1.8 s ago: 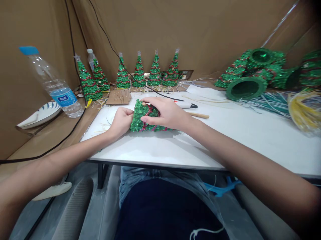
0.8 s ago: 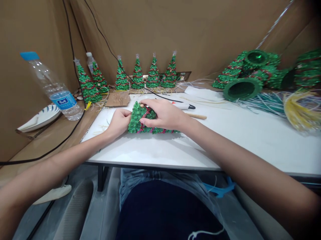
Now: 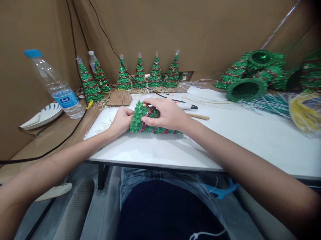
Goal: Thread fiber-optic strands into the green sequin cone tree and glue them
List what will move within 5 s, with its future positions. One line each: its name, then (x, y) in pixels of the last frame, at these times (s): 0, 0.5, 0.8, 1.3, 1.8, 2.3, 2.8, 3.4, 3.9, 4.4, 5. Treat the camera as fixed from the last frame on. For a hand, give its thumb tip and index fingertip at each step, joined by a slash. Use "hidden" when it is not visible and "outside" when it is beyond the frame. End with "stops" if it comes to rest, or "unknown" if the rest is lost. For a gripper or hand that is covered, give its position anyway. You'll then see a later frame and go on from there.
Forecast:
wooden-handled needle awl: (193, 116) (193, 116) (194, 115) (196, 113) (218, 100) (162, 121) (153, 124) (148, 125) (153, 125) (157, 125) (157, 124)
left hand: (147, 118)/(133, 125) (147, 117)/(133, 125) (146, 119)/(131, 125) (144, 117)/(129, 124) (140, 113)/(131, 123) (137, 107)/(131, 120) (140, 108)/(131, 121) (141, 109)/(130, 122) (141, 106)/(132, 120) (145, 122)/(138, 122) (147, 125)/(140, 122)
right hand: (142, 119)/(141, 106) (143, 117)/(139, 106) (173, 104)/(167, 97) (191, 116)/(191, 118) (208, 104)/(207, 101) (165, 114)/(157, 124) (155, 122)/(147, 133) (149, 122)/(144, 133) (154, 125)/(162, 136) (154, 123)/(157, 112) (155, 123)/(152, 109)

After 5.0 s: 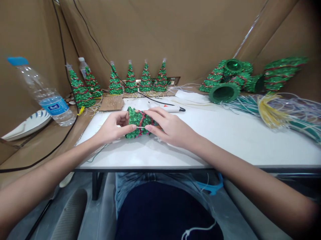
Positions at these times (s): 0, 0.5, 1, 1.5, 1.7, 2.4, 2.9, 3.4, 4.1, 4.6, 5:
wooden-handled needle awl: (148, 128) (148, 128) (148, 127) (149, 127) (149, 127) (151, 127) (151, 127) (151, 127) (152, 128) (153, 127) (156, 125)

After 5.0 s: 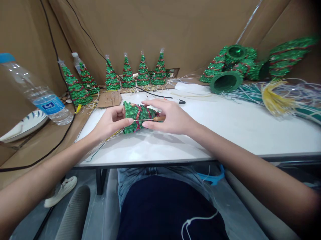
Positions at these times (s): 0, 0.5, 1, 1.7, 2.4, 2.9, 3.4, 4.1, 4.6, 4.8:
left hand: (136, 123)/(134, 119) (137, 122)/(140, 114) (135, 123)/(139, 119) (135, 122)/(137, 117) (129, 118)/(136, 116) (129, 119)/(137, 116) stops
right hand: (143, 124)/(141, 104) (145, 120)/(145, 110) (145, 120)/(144, 111) (143, 119)/(145, 112) stops

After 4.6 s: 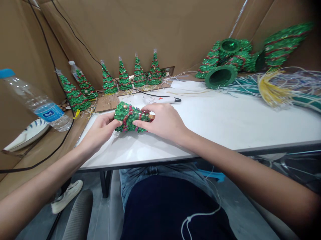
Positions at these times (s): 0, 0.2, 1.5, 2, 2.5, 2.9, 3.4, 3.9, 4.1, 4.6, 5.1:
wooden-handled needle awl: (149, 117) (149, 117) (149, 116) (150, 117) (149, 117) (149, 117) (149, 117) (149, 117) (149, 117) (163, 109) (179, 108)
left hand: (124, 122)/(131, 119) (124, 123)/(132, 119) (124, 122)/(132, 119) (122, 120)/(130, 118) (123, 121)/(130, 121) (123, 121)/(130, 121) (120, 118)/(125, 118) (122, 116)/(128, 117) (121, 117)/(127, 116) (122, 124)/(129, 119) (122, 125)/(128, 121)
right hand: (136, 122)/(141, 115) (136, 121)/(141, 115) (136, 121)/(141, 114) (136, 121)/(141, 115) (135, 122)/(140, 114) (135, 121)/(140, 115) (135, 121)/(140, 114) (135, 121)/(140, 114) (136, 121)/(140, 114) (149, 110)/(150, 107) (197, 102)/(195, 103)

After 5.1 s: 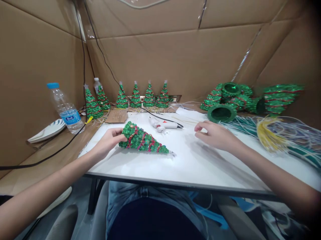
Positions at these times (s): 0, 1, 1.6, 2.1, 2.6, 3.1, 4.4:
green sequin cone tree with red garland: (141, 140) (144, 135) (144, 138) (145, 138) (139, 136) stops
wooden-handled needle awl: (177, 136) (202, 140) stops
white hot glue gun: (163, 124) (163, 124) (167, 120) (174, 123) (167, 138) (165, 145) (165, 147)
left hand: (128, 140)/(133, 137) (132, 139)/(138, 134) (132, 138)/(132, 141) (130, 136)/(126, 146) stops
right hand: (196, 132)/(195, 132) (182, 126)/(176, 124) (174, 119)/(168, 118) (166, 133)/(174, 134) (167, 140)/(175, 140) (173, 139)/(174, 140) (175, 139)/(175, 140)

